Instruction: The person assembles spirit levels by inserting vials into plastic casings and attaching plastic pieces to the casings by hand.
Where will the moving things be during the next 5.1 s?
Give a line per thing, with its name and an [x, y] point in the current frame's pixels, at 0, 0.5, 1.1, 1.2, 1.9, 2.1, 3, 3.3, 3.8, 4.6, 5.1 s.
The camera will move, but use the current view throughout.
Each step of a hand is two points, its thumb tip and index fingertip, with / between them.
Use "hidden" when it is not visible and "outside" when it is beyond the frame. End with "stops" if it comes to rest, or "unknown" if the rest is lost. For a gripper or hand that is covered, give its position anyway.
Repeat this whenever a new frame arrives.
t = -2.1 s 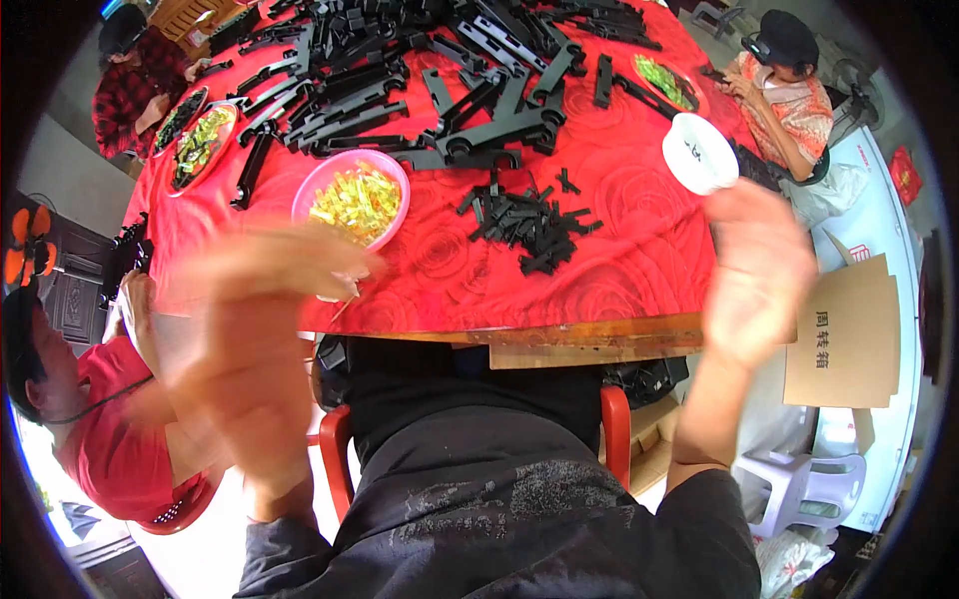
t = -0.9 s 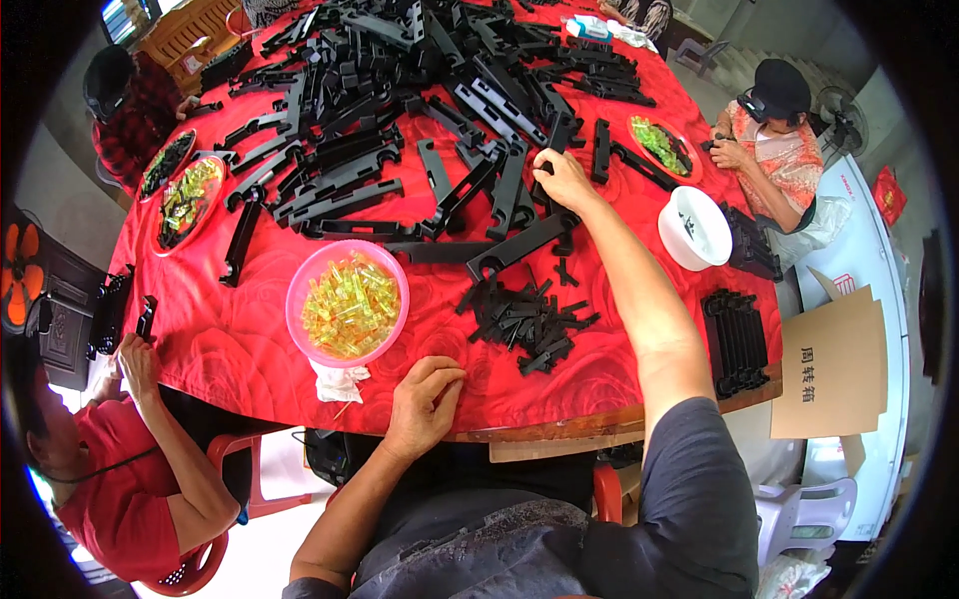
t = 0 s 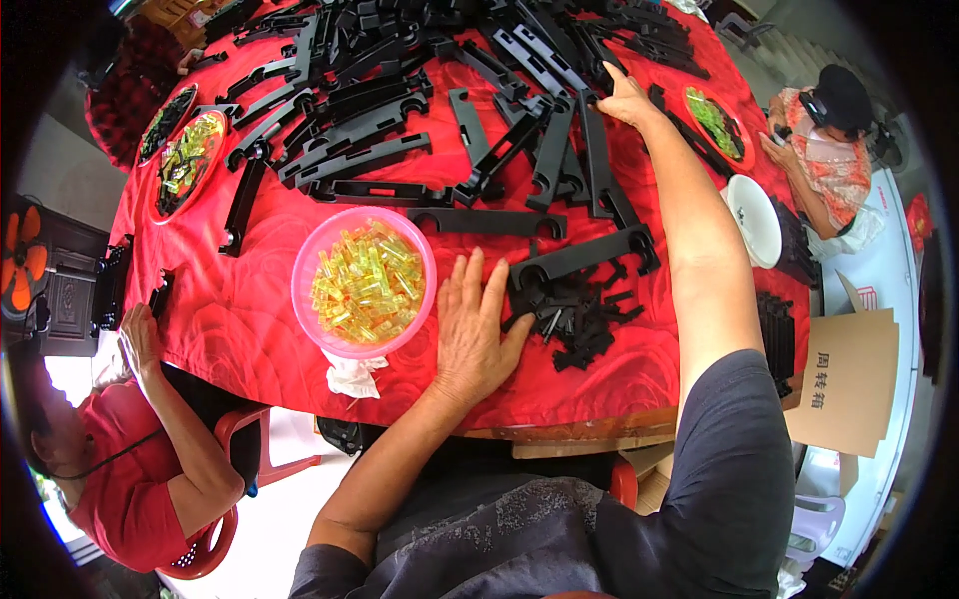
black plastic level casing: [487, 222] [487, 222] [487, 222] [487, 222] hidden hidden hidden [580, 238] [594, 239] [670, 250] [645, 341]
black plastic level casing: [584, 255] [584, 255] [584, 255] [584, 255] [590, 309] [589, 315] [569, 266] [571, 267] [581, 258] stops
black plastic level casing: [551, 151] [551, 151] [546, 202] [536, 217] [510, 281] stops
black plastic level casing: [596, 156] [596, 156] [602, 149] [610, 165] [605, 176] [587, 181] [617, 226] stops
left hand: [522, 321]/[500, 261] [525, 322]/[501, 266] [524, 310]/[503, 260] [524, 308]/[503, 259] [542, 260]/[531, 219] [523, 276]/[522, 242] [502, 326]/[503, 312] [502, 336]/[503, 327] [495, 337]/[497, 332] [495, 343]/[498, 337] [524, 298]/[532, 274]
right hand: [586, 105]/[600, 61] [580, 93]/[579, 68] [621, 165]/[605, 118] [626, 186]/[611, 137] [639, 204]/[622, 156] [607, 235]/[616, 191] [574, 276]/[586, 249] [587, 269]/[602, 246] [583, 266]/[602, 245] [655, 263]/[658, 250] [647, 333]/[642, 307]

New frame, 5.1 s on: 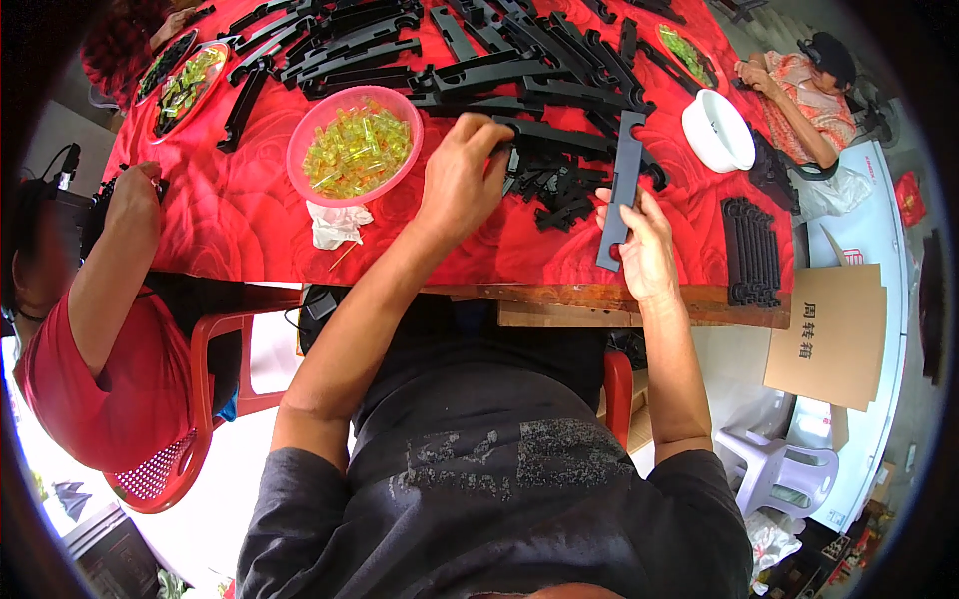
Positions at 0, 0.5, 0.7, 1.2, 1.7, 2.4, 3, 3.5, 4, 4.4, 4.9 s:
black plastic level casing: [620, 192] [639, 230] [630, 240] [606, 245] [607, 243] [605, 248] [607, 248] [604, 248] [614, 241] [609, 244] [608, 248]
black plastic level casing: [557, 138] [560, 139] [564, 135] [553, 135] [532, 138] [555, 140] [634, 154] [624, 147] stops
pile of small black plastic pieces: [554, 187] [554, 187] [554, 187] [554, 187] [554, 187] [554, 187] [554, 187] [528, 164] [526, 163] [533, 177] [556, 192]
left hand: [502, 162]/[509, 137] [500, 141]/[502, 118] [507, 115]/[513, 94] [499, 121]/[501, 79] [484, 203]/[484, 195] [511, 144]/[530, 123] [598, 157]/[608, 157] [595, 173]/[602, 157] [596, 201]/[582, 173] [586, 187]/[558, 168] [554, 172]/[531, 149]
right hand: [624, 202]/[616, 183] [623, 240]/[632, 226] [618, 251]/[624, 232] [610, 258]/[602, 233] [624, 256]/[602, 232] [614, 259]/[597, 228] [615, 258]/[595, 228] [614, 257]/[596, 226] [626, 255]/[604, 220] [618, 259]/[594, 222] [619, 258]/[595, 224]

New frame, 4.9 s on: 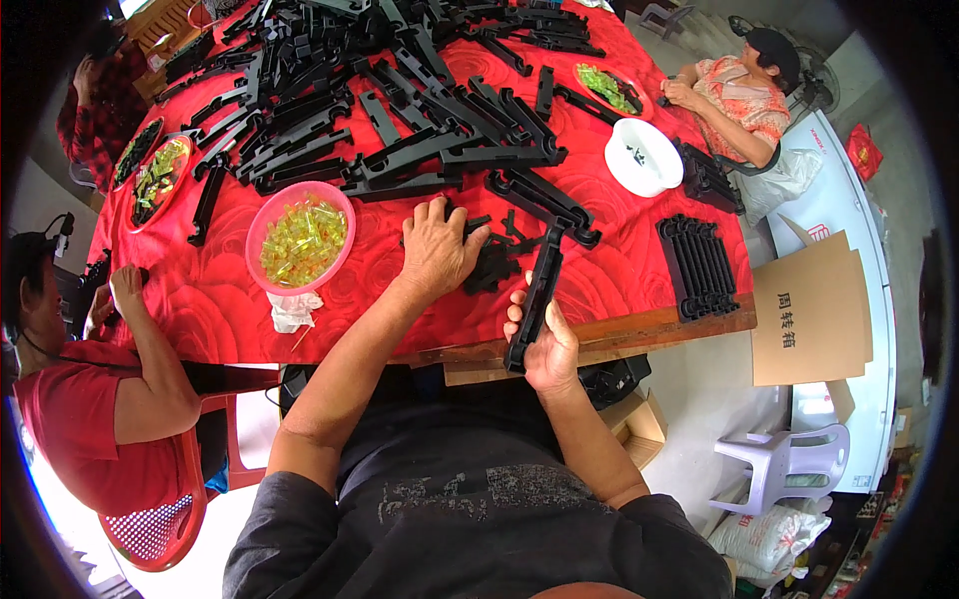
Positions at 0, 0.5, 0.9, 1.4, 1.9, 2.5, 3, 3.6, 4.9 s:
black plastic level casing: [536, 295] [537, 291] [537, 291] [539, 290] [523, 280] [505, 276] [496, 280] [490, 281] [468, 326]
pile of small black plastic pieces: [482, 252] [465, 247] [465, 242] [484, 257] [470, 257] [478, 252] stops
left hand: [483, 232]/[460, 214] [532, 249]/[524, 225] [520, 258]/[498, 237] [483, 258]/[461, 231] [475, 291]/[437, 222] [302, 219]/[296, 216] [313, 222]/[296, 225] [454, 287]/[444, 283] [445, 320]/[443, 311]
right hand: [552, 301]/[528, 274] [565, 288]/[526, 270] [567, 283]/[526, 268] [567, 287]/[531, 269] [542, 281]/[519, 258] [513, 278]/[502, 265] [502, 284]/[494, 274] [505, 282]/[485, 272] [468, 323]/[461, 297]

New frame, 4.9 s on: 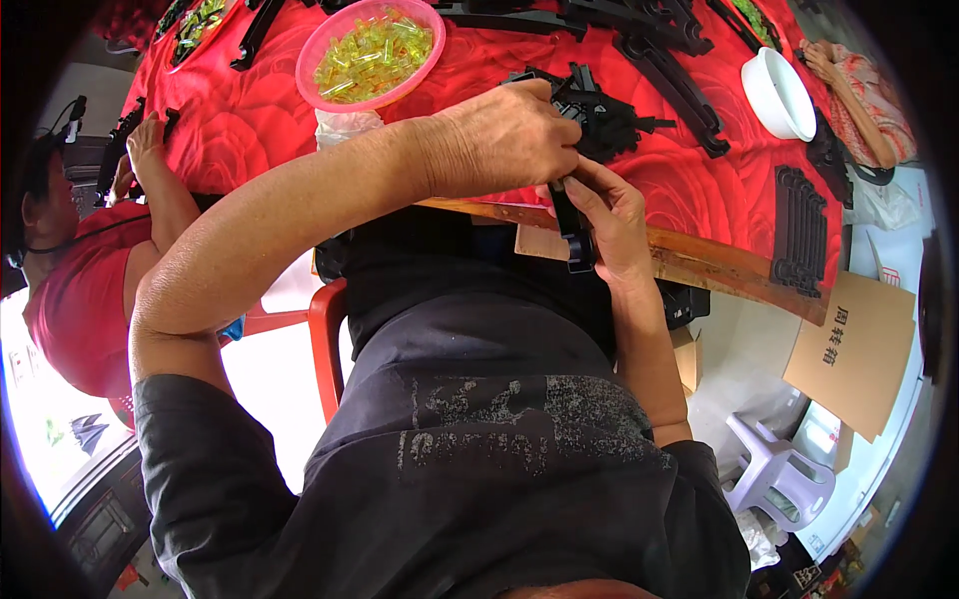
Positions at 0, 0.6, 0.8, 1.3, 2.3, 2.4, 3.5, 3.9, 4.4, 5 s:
black plastic level casing: [563, 187] [559, 165] [556, 165] [556, 166] [563, 162] [567, 159] [595, 143] [601, 142] [600, 148] [600, 152]
yellow-green level vial: hidden hidden [556, 165] [557, 163] [560, 160] [565, 158] [589, 150] [597, 146] stops
left hand: [539, 171]/[541, 161] [525, 147]/[541, 138] [518, 165]/[540, 144] [531, 188]/[549, 148] [542, 148]/[539, 122] [546, 152]/[528, 129] [574, 212]/[588, 153] [579, 213]/[596, 147] [573, 222]/[592, 158] [573, 227]/[592, 171]
right hand: [564, 185]/[559, 154] [569, 174]/[560, 149] [569, 173]/[561, 147] [563, 175]/[559, 150] [576, 167]/[569, 144] [578, 164]/[571, 142] [600, 163]/[587, 144] [607, 164]/[596, 144] stops

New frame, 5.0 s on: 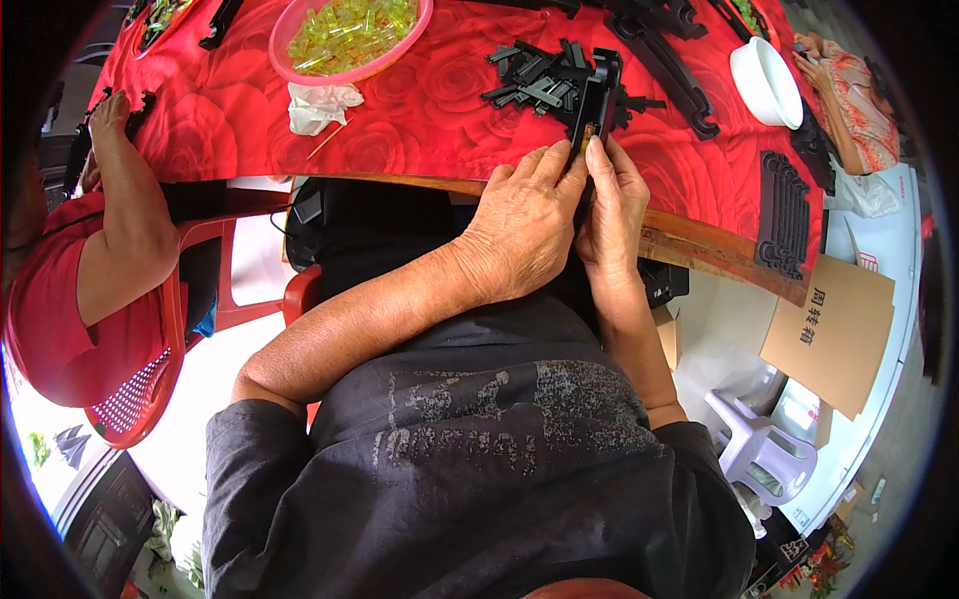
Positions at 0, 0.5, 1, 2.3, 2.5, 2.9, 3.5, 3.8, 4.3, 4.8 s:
black plastic level casing: [590, 135] [582, 163] [573, 175] [599, 181] [590, 186] [608, 179] [614, 164] [583, 173] [583, 182] [568, 189]
left hand: [562, 211]/[583, 154] [561, 143]/[591, 128] [555, 170]/[555, 155] [579, 181]/[575, 168] [582, 189]/[592, 161] [570, 191]/[590, 171] [574, 186]/[605, 170] [575, 217]/[588, 192] [567, 224]/[582, 204] [551, 218]/[569, 205]
right hand: [597, 143]/[584, 130] [598, 146]/[567, 149] [601, 167]/[573, 177] [626, 167]/[596, 177] [627, 175]/[596, 193] [635, 164]/[604, 179] [647, 146]/[623, 180] [623, 161]/[600, 190] [621, 177]/[594, 192] [602, 179]/[575, 196]

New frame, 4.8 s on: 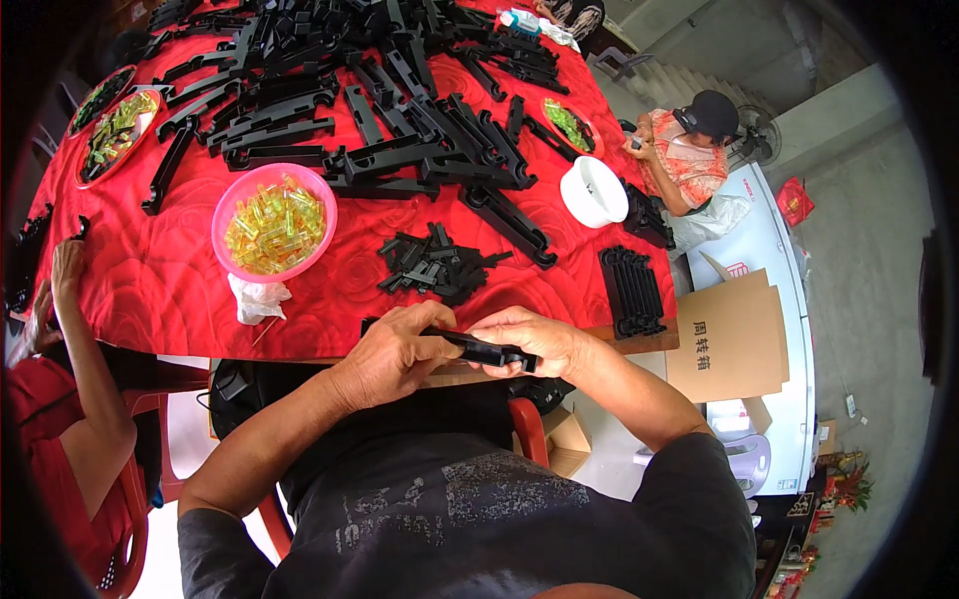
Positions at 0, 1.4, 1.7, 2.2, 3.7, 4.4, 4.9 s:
black plastic level casing: [453, 343] [463, 334] [446, 299] [455, 285] [497, 283] [487, 290] [499, 295]
yellow-green level vial: hidden hidden [446, 300] [452, 282] hidden [484, 294] [494, 296]
left hand: [446, 368]/[456, 355] [455, 375]/[455, 353] [427, 329]/[412, 294] [455, 338]/[453, 284] [492, 342]/[487, 287] [495, 354]/[487, 308] [496, 353]/[491, 306]
right hand: [475, 328]/[458, 346] [490, 325]/[466, 332] [484, 310]/[453, 308] [484, 304]/[458, 284] [510, 327]/[495, 295] [511, 326]/[485, 301] [518, 330]/[493, 307]

